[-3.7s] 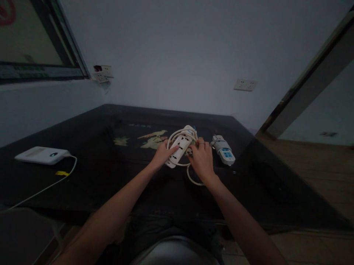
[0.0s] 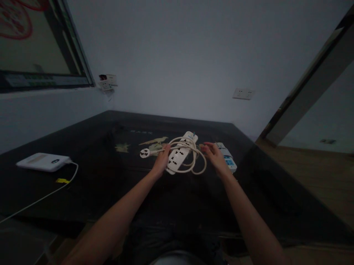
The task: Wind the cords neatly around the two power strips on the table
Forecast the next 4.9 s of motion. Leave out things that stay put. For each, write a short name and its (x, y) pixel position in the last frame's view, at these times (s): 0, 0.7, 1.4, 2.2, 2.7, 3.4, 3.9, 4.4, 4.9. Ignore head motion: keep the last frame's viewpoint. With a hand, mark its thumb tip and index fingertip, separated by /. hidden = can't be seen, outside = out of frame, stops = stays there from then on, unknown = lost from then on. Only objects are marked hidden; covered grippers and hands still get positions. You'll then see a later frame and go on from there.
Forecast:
cream power strip with cord: (182, 152) (189, 163) (189, 163) (200, 155) (200, 158) (206, 159) (207, 160) (206, 161) (203, 162)
left hand: (170, 144)/(173, 149) (177, 147)/(179, 150) (176, 147)/(177, 148) (180, 153)/(180, 153) (181, 159)/(181, 142) (183, 163)/(186, 156) (182, 163)/(187, 148) (179, 167)/(185, 159) (174, 152)/(178, 151)
right hand: (205, 145)/(205, 144) (204, 149)/(197, 151) (192, 162)/(195, 148) (201, 151)/(208, 145) (198, 161)/(203, 145) (208, 152)/(207, 147) (210, 151)/(207, 148) (206, 154)/(206, 148) (202, 157)/(203, 149)

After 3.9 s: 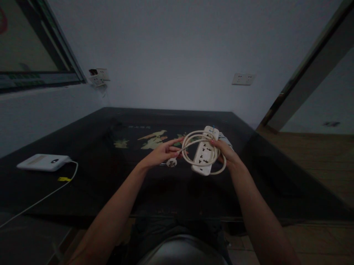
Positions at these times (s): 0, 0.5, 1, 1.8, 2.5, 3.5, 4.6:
cream power strip with cord: (206, 150) (204, 151) (202, 153) (188, 155) (190, 153) (194, 148) (192, 146)
left hand: (180, 155)/(184, 140) (178, 159)/(183, 150) (172, 144)/(176, 143) (177, 146)/(176, 137) (175, 152)/(178, 141) (178, 147)/(180, 145) (176, 143)/(173, 138)
right hand: (208, 141)/(206, 138) (204, 144)/(204, 139) (200, 147)/(201, 139) (186, 155)/(191, 139) (188, 151)/(193, 138) (191, 149)/(198, 138) (192, 143)/(198, 136)

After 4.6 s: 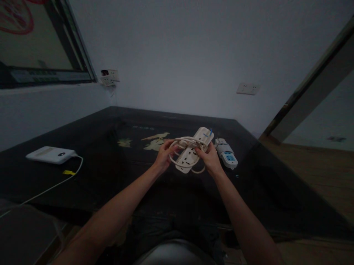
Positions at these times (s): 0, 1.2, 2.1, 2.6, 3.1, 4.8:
cream power strip with cord: (194, 150) (198, 154) (197, 157) (192, 160) (163, 145) (132, 141)
left hand: (178, 146)/(176, 142) (178, 146)/(181, 145) (184, 148)/(187, 150) (183, 155)/(185, 147) (153, 140)/(157, 137) (142, 144)/(142, 134)
right hand: (194, 148)/(201, 141) (195, 153)/(200, 143) (195, 153)/(199, 143) (197, 149)/(194, 145) (198, 149)/(195, 150) (226, 150)/(232, 146)

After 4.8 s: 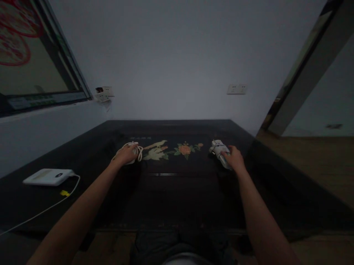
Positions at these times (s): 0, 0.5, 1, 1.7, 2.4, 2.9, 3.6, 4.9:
white power strip with blue sockets and cord: (222, 153) (218, 152) (180, 148) (190, 165) (195, 167) (188, 151) (187, 158) (174, 144)
left hand: (139, 154)/(139, 145) (143, 151)/(146, 141) (186, 163)/(187, 160) (189, 177)/(188, 170) (191, 176)/(188, 175) (185, 164)/(186, 160) (179, 162)/(182, 164) (170, 150)/(174, 152)
right hand: (223, 151)/(228, 146) (216, 156)/(224, 146) unknown

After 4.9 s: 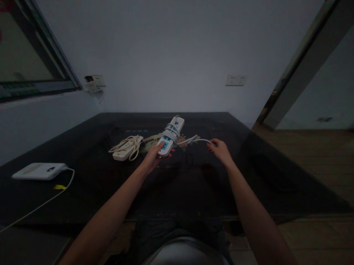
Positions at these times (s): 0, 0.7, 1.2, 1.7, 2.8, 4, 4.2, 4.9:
white power strip with blue sockets and cord: (171, 136) (183, 152) (173, 134) (189, 156) (189, 161) (191, 173) (188, 169) (181, 144)
left hand: (166, 143)/(170, 145) (175, 154)/(178, 158) (165, 142)/(170, 143) (173, 162)/(180, 165) (174, 165)/(181, 167) (175, 173)/(180, 174) (178, 171)/(178, 173) (169, 152)/(175, 152)
right hand: (207, 144)/(208, 145) (230, 130)/(227, 132) (201, 148)/(202, 148) (198, 150)/(200, 151) (201, 145)/(202, 146) (214, 137)/(214, 138) (231, 132)/(231, 133) (206, 139)/(207, 141)

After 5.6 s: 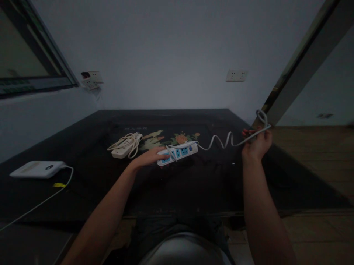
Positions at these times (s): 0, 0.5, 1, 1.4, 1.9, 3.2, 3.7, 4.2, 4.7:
white power strip with blue sockets and cord: (178, 153) (174, 133) (195, 178) (186, 166) (181, 145) (69, 91) (98, 97) (175, 132) (179, 145)
left hand: (170, 157)/(172, 153) (166, 141)/(170, 141) (174, 175)/(181, 175) (174, 166)/(177, 168) (170, 150)/(176, 151) (66, 108)/(79, 103) (86, 113)/(96, 107) (164, 139)/(171, 138) (172, 151)/(176, 152)
right hand: (256, 128)/(257, 128) (202, 146)/(200, 137) (180, 161)/(177, 157) (205, 136)/(206, 138) (222, 128)/(224, 131) (222, 153)/(216, 151) (223, 149)/(220, 147) (209, 142)/(209, 140) (200, 146)/(197, 143)

